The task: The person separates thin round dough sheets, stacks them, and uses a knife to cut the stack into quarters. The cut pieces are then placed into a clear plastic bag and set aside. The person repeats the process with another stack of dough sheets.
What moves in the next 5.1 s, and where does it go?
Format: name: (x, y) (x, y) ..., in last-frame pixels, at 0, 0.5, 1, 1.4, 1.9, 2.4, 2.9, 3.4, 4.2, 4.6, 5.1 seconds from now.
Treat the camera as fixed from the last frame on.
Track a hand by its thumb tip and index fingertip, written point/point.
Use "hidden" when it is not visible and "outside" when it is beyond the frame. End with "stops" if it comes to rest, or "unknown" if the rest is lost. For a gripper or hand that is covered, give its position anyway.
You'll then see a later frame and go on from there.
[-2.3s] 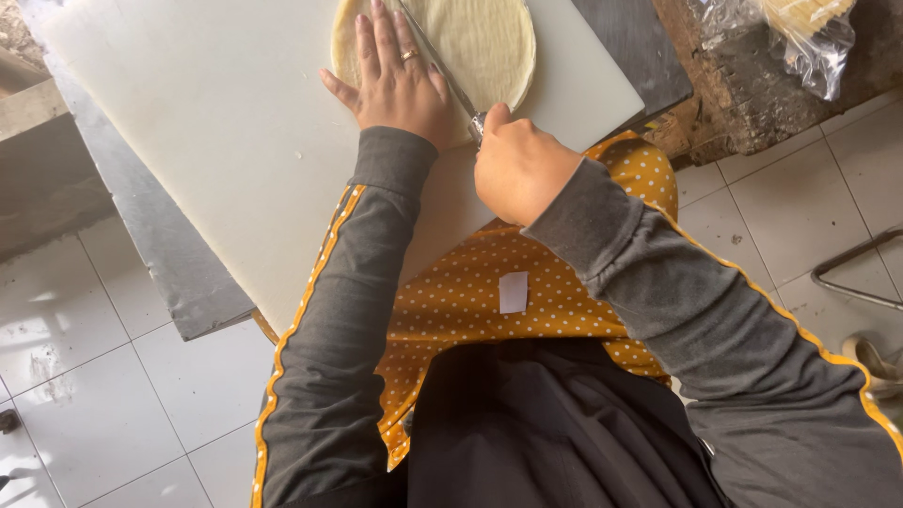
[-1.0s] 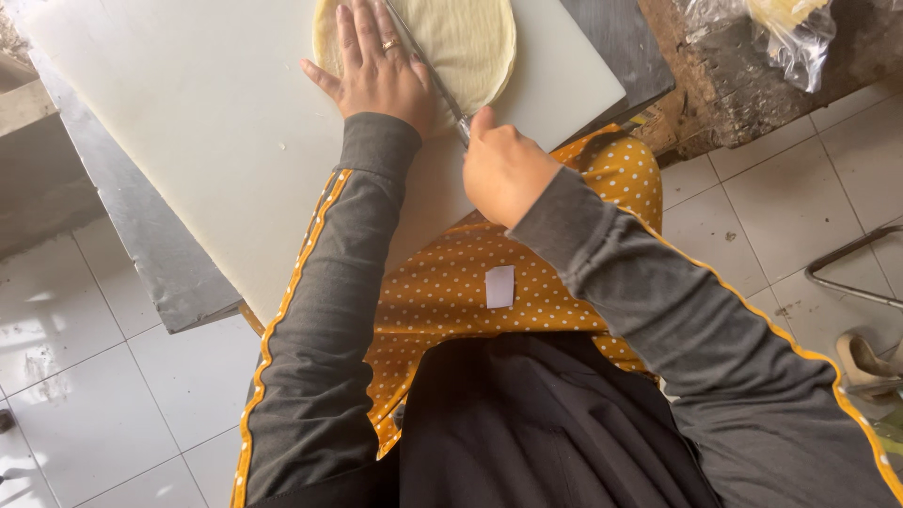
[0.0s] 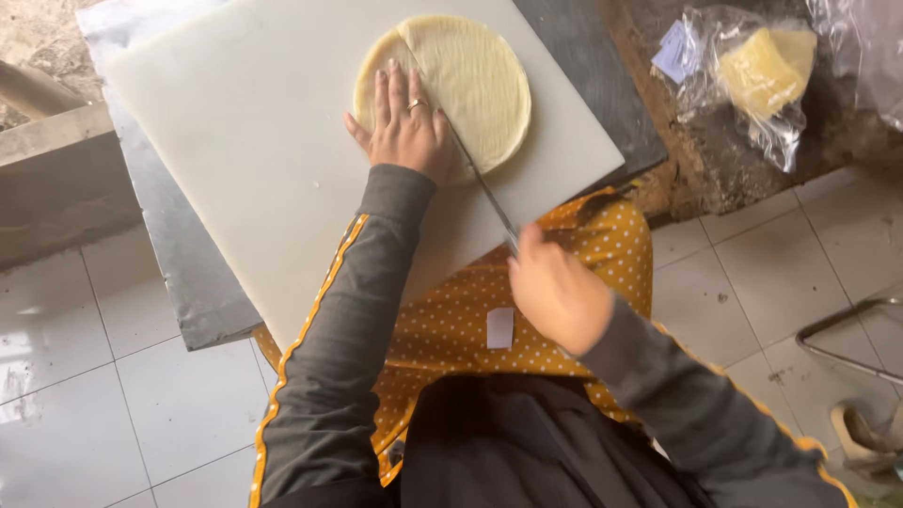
knife with wooden handle: (498, 212) (640, 112) (579, 85) (582, 60) outside stops
stack of thin dough sheets: (449, 99) (456, 127) (448, 137) (457, 82) (451, 99) (533, 113) (486, 115) (484, 110) (484, 109) (486, 109) (488, 119)
left hand: (437, 113)/(410, 69) (416, 101)/(380, 80) (405, 98)/(394, 87) (394, 90)/(381, 41) (421, 81)/(396, 39) (495, 214)/(488, 211) (488, 195)/(489, 207) (488, 190)/(490, 208) (484, 198)/(478, 236) (477, 202)/(457, 234) (478, 149)/(408, 91)
right hand: (515, 259)/(534, 249) (631, 139)/(653, 116) (585, 142)/(611, 123) (592, 109)/(615, 71) (519, 144)/(499, 138) (579, 34)/(567, 27) (442, 59)/(440, 49) (445, 60)/(441, 49) (440, 64)/(441, 46) (467, 96)/(450, 53) (469, 87)/(459, 68)

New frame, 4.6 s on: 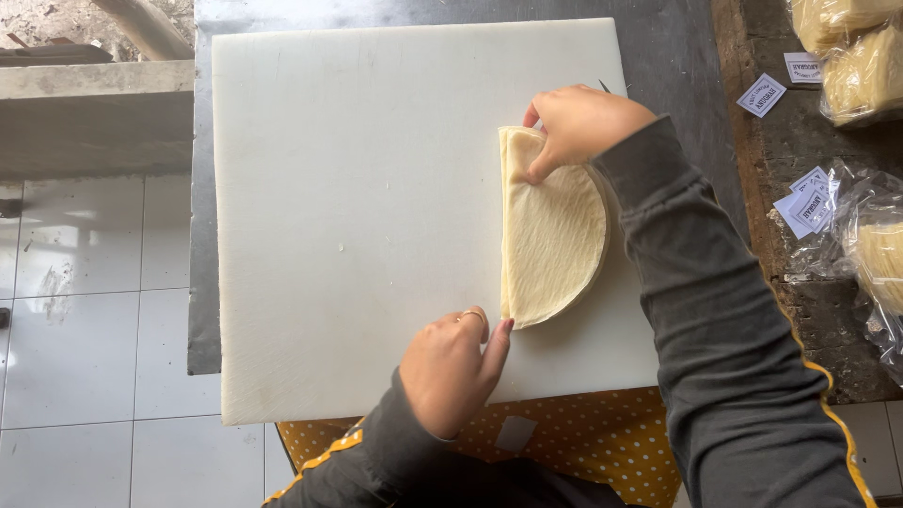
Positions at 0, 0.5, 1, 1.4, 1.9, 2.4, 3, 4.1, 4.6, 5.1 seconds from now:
knife with wooden handle: (604, 87) (604, 87) (604, 87) (604, 87) (604, 87) (696, 212) (571, 180) (605, 194) (588, 227) (575, 224)
stack of thin dough sheets: (552, 230) (549, 241) (571, 247) (478, 240) (474, 222) (488, 205) stops
left hand: (508, 324)/(477, 348) (529, 266)/(473, 182) (489, 270)/(468, 194) (413, 231)/(395, 166) (536, 294)/(544, 217) (503, 222)/(496, 179) (424, 179)/(410, 159) (509, 315)/(516, 247) (506, 309)/(516, 248) (504, 310)/(515, 247)
right hand: (539, 183)/(536, 126) (543, 185)/(539, 157) (633, 216)/(689, 98) (533, 194)/(579, 111) (645, 240)/(688, 188) (704, 264)/(724, 245) (605, 309)/(619, 268) (592, 326)/(605, 264) (582, 344)/(591, 281) (581, 342)/(592, 280)

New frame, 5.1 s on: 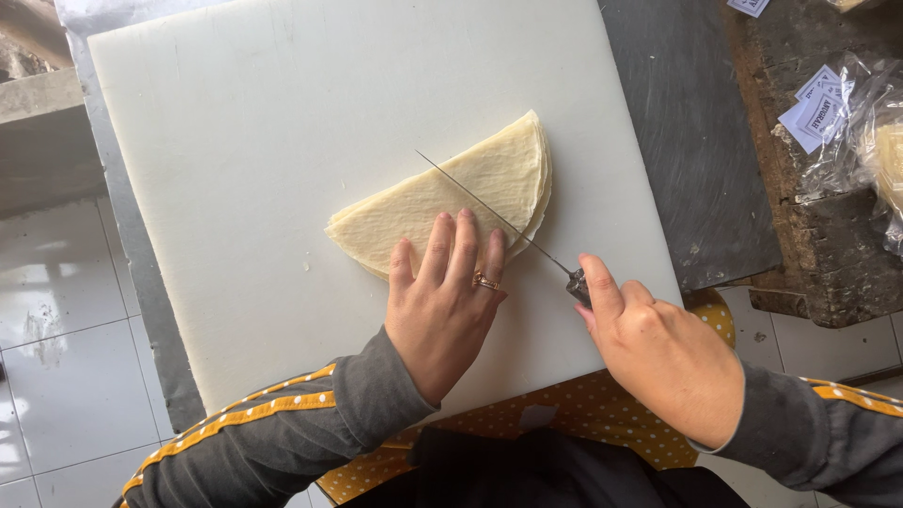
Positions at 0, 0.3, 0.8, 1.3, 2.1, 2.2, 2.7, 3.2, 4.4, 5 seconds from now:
knife with wooden handle: (547, 257) (547, 251) (549, 253) (548, 254) (548, 256) (550, 254) (548, 252) (549, 256) (543, 246) (558, 231)
left hand: (496, 299)/(496, 230) (495, 297)/(493, 230) (493, 296)/(493, 229) (494, 295)/(494, 227) (492, 296)/(496, 230) (493, 296)/(498, 229) (494, 297)/(499, 230) (510, 270)/(486, 232) (485, 213)/(408, 169) (487, 214)/(411, 170)
right hand: (585, 322)/(587, 251) (596, 314)/(594, 240) (600, 316)/(597, 241) (598, 314)/(599, 244) (596, 316)/(595, 245) (599, 316)/(597, 247) (594, 312)/(596, 245) (597, 317)/(597, 252) (625, 282)/(608, 232) (667, 263)/(632, 211)

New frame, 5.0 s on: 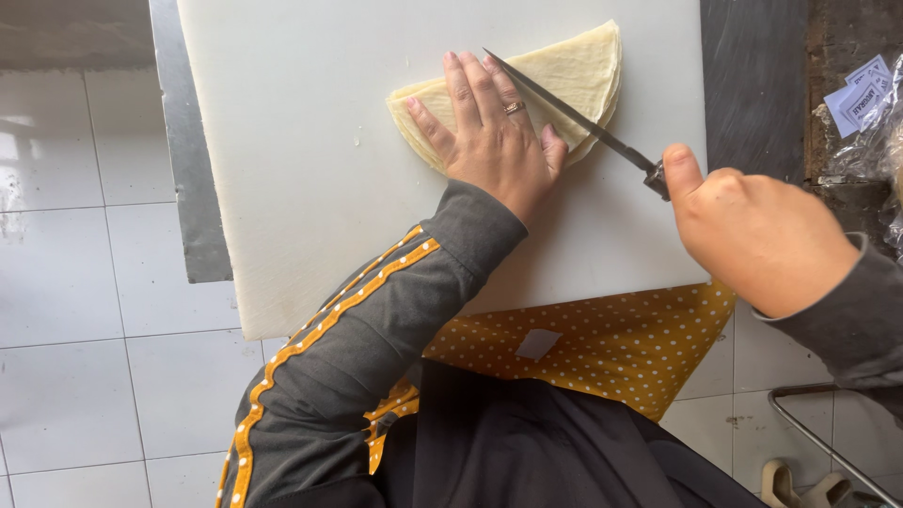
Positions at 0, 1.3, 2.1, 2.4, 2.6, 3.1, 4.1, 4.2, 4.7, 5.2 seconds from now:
knife with wooden handle: (621, 148) (609, 160) (601, 159) (581, 142) (557, 115) (678, 237) (846, 46) (774, 54) (597, 172) (596, 172)
white cutting board: (449, 113) (449, 113) (449, 113) (449, 113) (449, 113) (449, 113) (459, 115) (470, 104) stops
left hand: (543, 130)/(480, 65) (547, 128)/(482, 60) (548, 129)/(484, 67) (548, 129)/(486, 70) (550, 128)/(489, 70) (561, 125)/(502, 49) (598, 343)/(634, 272) (640, 344)/(679, 283) outside outside
right hand: (713, 203)/(694, 146) (683, 219)/(676, 166) (674, 213)/(663, 157) (647, 193)/(642, 152) (620, 162)/(619, 130) (747, 300)/(739, 244) (769, 121)/(769, 96) (733, 130)/(743, 104) (618, 243)/(650, 215) (615, 242)/(647, 214)

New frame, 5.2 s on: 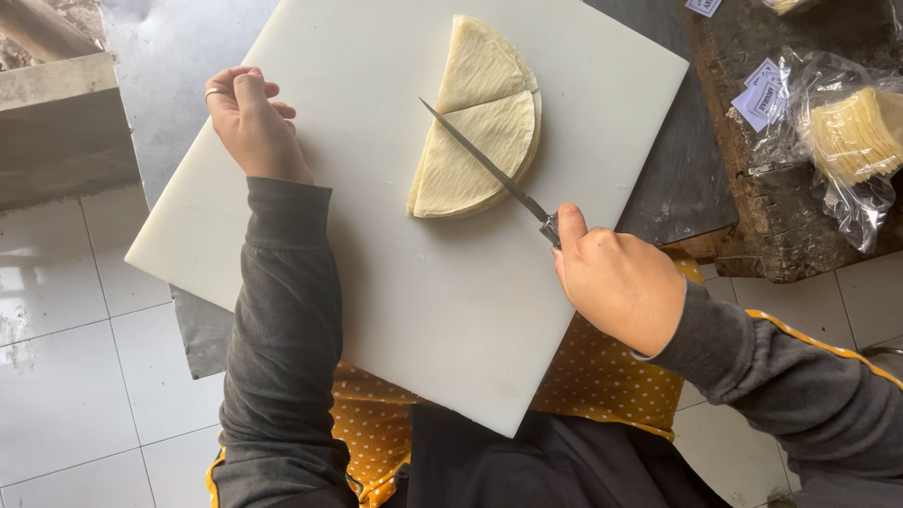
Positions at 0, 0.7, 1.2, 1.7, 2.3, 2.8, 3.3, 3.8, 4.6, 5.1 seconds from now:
knife with wooden handle: (528, 202) (525, 200) (527, 200) (522, 207) (521, 198) (508, 187) (477, 156) (622, 288) (578, 72) (582, 77)
left hand: (245, 76)/(248, 71) (248, 74)/(250, 70) (243, 69)/(247, 68) (443, 165)/(412, 139) (465, 169)/(416, 148) (464, 165)/(426, 154) (463, 162)/(412, 132) (457, 164)/(407, 135) (451, 183)/(425, 155) (448, 103)/(432, 104)
right hand: (558, 255)/(577, 226) (562, 258)/(578, 217) (569, 252)/(583, 212) (568, 259)/(572, 212) (572, 243)/(562, 201) (552, 224)/(550, 188) (521, 192)/(523, 182) (680, 348)/(675, 309) (575, 104)/(609, 60) (494, 122)/(528, 58)

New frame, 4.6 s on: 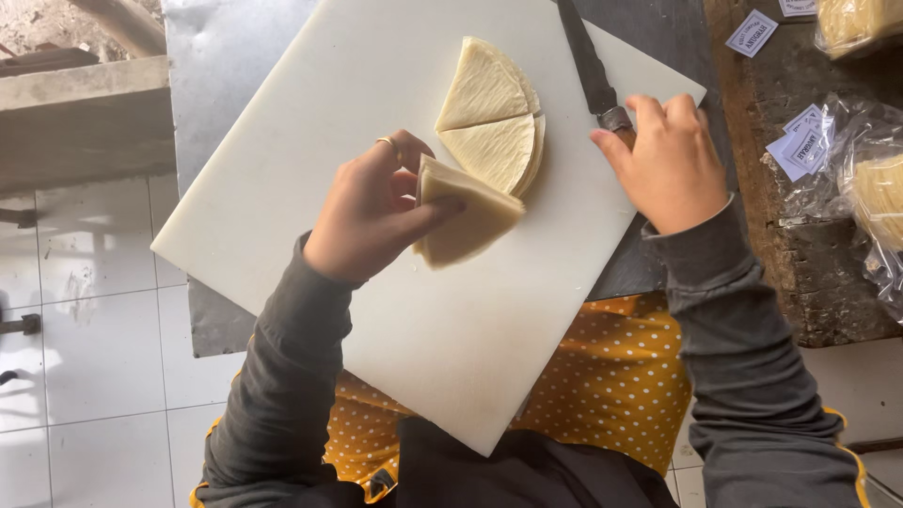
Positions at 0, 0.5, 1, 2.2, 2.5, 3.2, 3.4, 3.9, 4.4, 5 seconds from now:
stack of thin dough sheets: (483, 158) (495, 141) (496, 136) (493, 132) (493, 145) (516, 147) stops
clear plastic bag of dough wedges: (875, 195) (875, 195) (875, 195) (875, 195) (875, 195) outside (887, 176) (849, 230) (771, 329) (398, 242)
left hand: (453, 203)/(431, 173) (463, 123)/(450, 123) (474, 136)/(434, 123) (456, 96)/(409, 47) (461, 110)/(418, 53) (398, 71)/(393, 56) (397, 74)/(385, 49) (725, 335)/(721, 330) (817, 347)/(809, 326) (404, 283)/(407, 230)
right hand: (592, 135)/(632, 93) (506, 146)/(547, 86) (518, 155)/(578, 92) (496, 110)/(528, 51) (492, 135)/(536, 89) (876, 200)/outside (844, 223)/outside (865, 283)/outside (783, 440)/(849, 416) (794, 311)/(786, 291)

